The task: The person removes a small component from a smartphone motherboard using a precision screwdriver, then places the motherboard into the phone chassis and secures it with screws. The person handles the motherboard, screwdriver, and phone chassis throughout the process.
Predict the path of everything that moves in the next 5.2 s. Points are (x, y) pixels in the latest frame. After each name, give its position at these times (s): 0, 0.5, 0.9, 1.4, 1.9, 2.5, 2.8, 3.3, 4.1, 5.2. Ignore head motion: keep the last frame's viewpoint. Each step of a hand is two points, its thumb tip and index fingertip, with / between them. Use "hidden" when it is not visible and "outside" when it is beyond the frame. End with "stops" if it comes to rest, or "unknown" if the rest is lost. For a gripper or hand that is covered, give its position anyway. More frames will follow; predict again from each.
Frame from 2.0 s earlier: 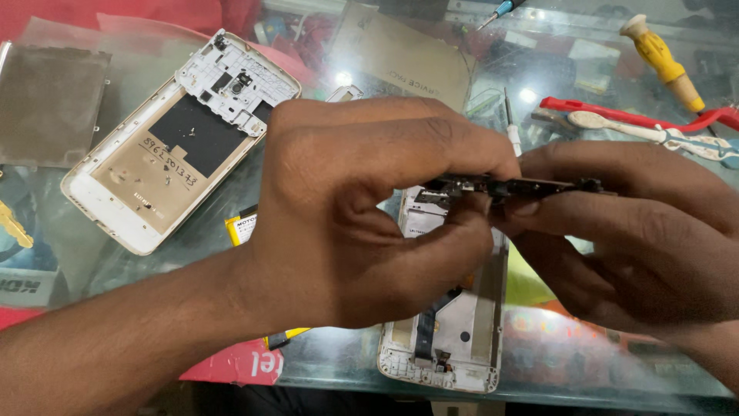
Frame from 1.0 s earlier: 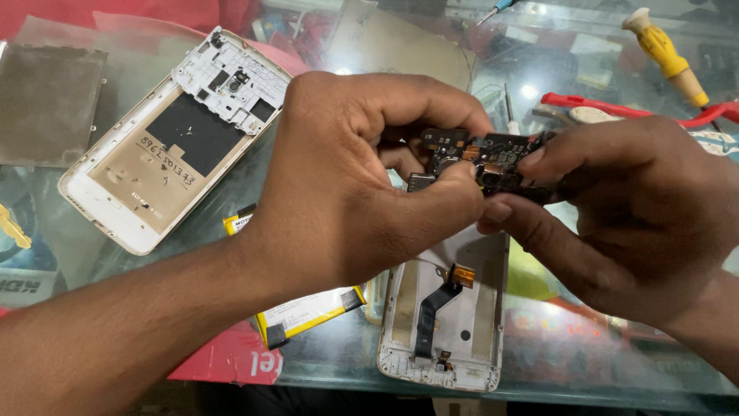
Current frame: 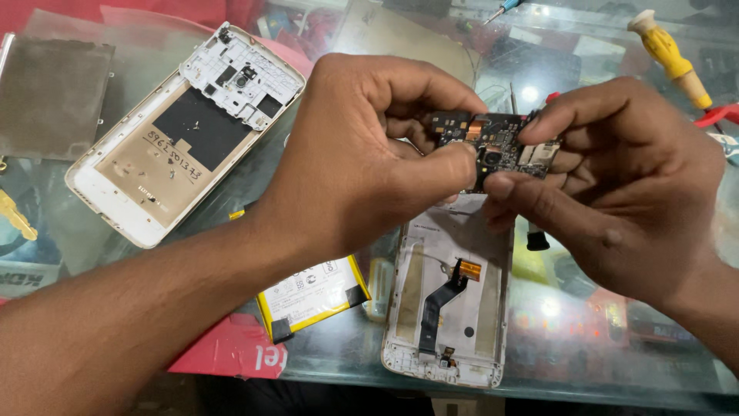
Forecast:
black smartphone motherboard: (492, 150) (500, 152) (500, 161) (501, 166) (500, 163) (501, 167) (501, 169) (503, 173) (491, 170) (477, 147)
left hand: (464, 157)/(481, 131) (463, 160)/(484, 104) (461, 168)/(482, 112) (458, 174)/(482, 116) (463, 172)/(487, 119) (463, 175)/(485, 121) (462, 181)/(486, 127) (467, 187)/(494, 132) (470, 168)/(478, 128) (269, 286)/(256, 248)
right hand: (507, 179)/(535, 130) (532, 146)/(530, 115) (527, 153)/(528, 128) (525, 154)/(530, 133) (528, 150)/(524, 140) (530, 157)/(529, 146) (520, 164)/(525, 144) (513, 169)/(529, 145) (531, 173)/(547, 143) (527, 147)/(550, 104)

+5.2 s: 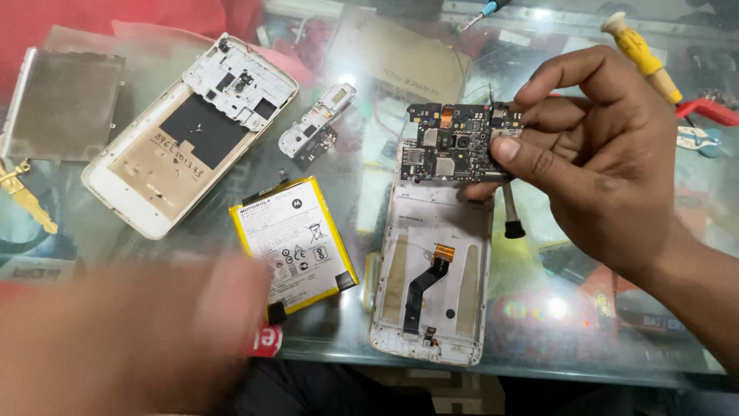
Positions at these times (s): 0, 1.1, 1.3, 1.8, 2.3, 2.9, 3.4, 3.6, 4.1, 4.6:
black smartphone motherboard: (461, 142) (455, 139) (455, 130) (461, 146) (463, 146) (462, 147) (425, 59) (432, 73) (436, 128) (435, 165)
left hand: (269, 276)/(255, 241) (281, 370)/(278, 356) (337, 150)/(331, 137) (442, 106)/(452, 136) (445, 126)/(449, 145) (444, 150)/(437, 148) (409, 48)/(410, 66) (417, 62)/(416, 74) (411, 146)/(419, 118) (407, 169)/(422, 135)
right hand: (506, 141)/(526, 100) (501, 133)/(521, 84) (504, 134)/(524, 88) (507, 142)/(538, 91) (513, 140)/(535, 95) (513, 143)/(535, 98) (490, 177)/(495, 149) (465, 200)/(456, 173) (501, 205)/(484, 181) (502, 206)/(487, 184)

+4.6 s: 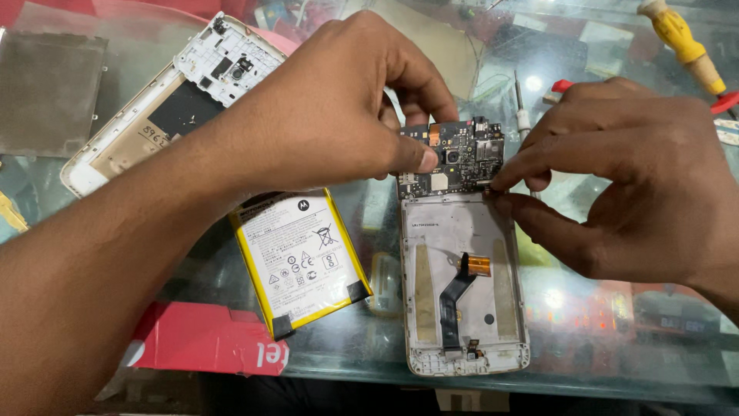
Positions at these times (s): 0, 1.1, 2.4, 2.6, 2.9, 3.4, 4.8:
black smartphone motherboard: (450, 158) (444, 154) (441, 146) stops
white phone chassis with black flex cable: (460, 251) (454, 238) (457, 229) stops
left hand: (420, 163)/(436, 126) (416, 197)/(429, 139) (418, 165)/(426, 131) (419, 174)/(421, 133) (412, 172)/(421, 129) (394, 145)/(420, 124) (392, 162)/(416, 120)
right hand: (521, 203)/(507, 180) (494, 205)/(476, 163) (495, 192)/(463, 180) (502, 190)/(465, 173) (495, 189)/(469, 169) (501, 191)/(467, 171) (487, 190)/(480, 126)

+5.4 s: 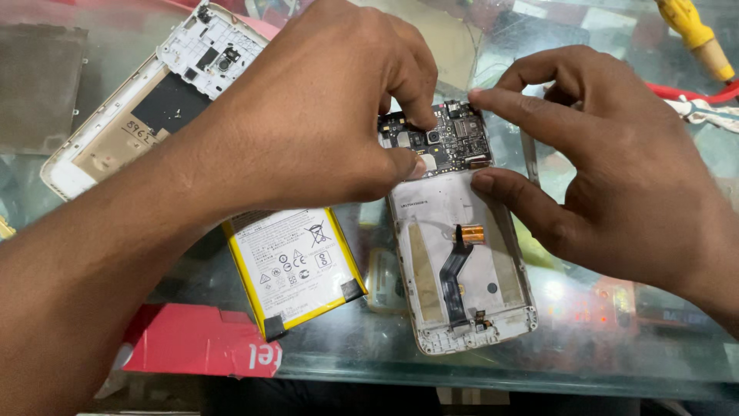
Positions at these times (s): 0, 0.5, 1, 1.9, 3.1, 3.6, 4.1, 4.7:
left hand: (412, 162)/(415, 120) (415, 184)/(419, 123) (420, 182)/(409, 130) (400, 153)/(429, 135) (401, 154)/(428, 127) (405, 152)/(427, 131) (406, 132)/(426, 128) (405, 117)/(430, 115)
right hand: (481, 190)/(479, 104) (479, 190)/(472, 106) (480, 190)/(470, 109) (490, 186)/(475, 149) (557, 144)/(502, 131) (554, 165)/(500, 144) (534, 173)/(482, 132) (535, 167)/(483, 134)

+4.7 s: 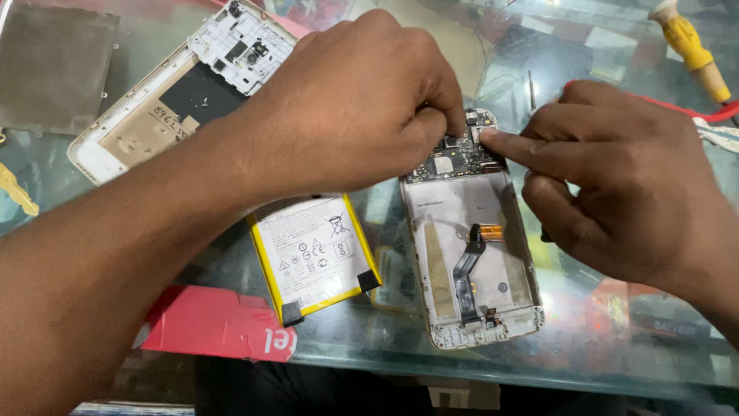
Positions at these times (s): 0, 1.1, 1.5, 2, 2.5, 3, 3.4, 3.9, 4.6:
black smartphone motherboard: (454, 147) (453, 146) (460, 161) stops
left hand: (420, 120)/(442, 120) (393, 148)/(462, 126) (393, 167)/(453, 151) (388, 172)/(432, 164) (391, 172)/(437, 165) (394, 168)/(445, 162) (398, 167)/(448, 158) (402, 171)/(432, 143) (409, 164)/(442, 136)
right hand: (540, 175)/(493, 140) (540, 166)/(499, 132) (532, 175)/(510, 142) (513, 186)/(506, 164) (509, 184)/(506, 162) (503, 187)/(498, 170) (597, 106)/(597, 84) (672, 60)/(685, 46) (572, 147)/(536, 130)

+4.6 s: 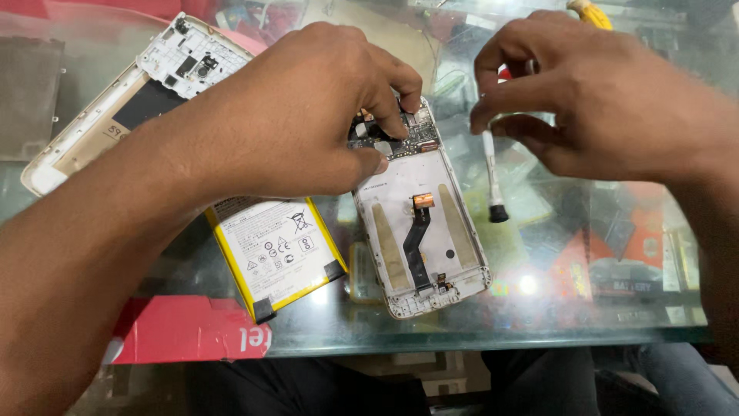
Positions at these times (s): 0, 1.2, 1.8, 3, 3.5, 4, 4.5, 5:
white precision screwdriver with black cap: (488, 144) (558, 146) (556, 148) (552, 165) (544, 163) (543, 162) (541, 173) (535, 195)
left hand: (368, 159)/(396, 130) (339, 171)/(360, 137) (342, 163)/(367, 130) (343, 153)/(379, 120) (348, 160)/(388, 113) (348, 159)/(388, 113) (348, 161)/(389, 115) (354, 150)/(399, 123)
right hand: (515, 130)/(481, 118) (485, 145)/(480, 133) (484, 153)/(451, 154) (488, 167)/(496, 145) (479, 161)/(487, 142) (476, 160)/(485, 139) (476, 164)/(481, 144) (481, 173)/(489, 150)

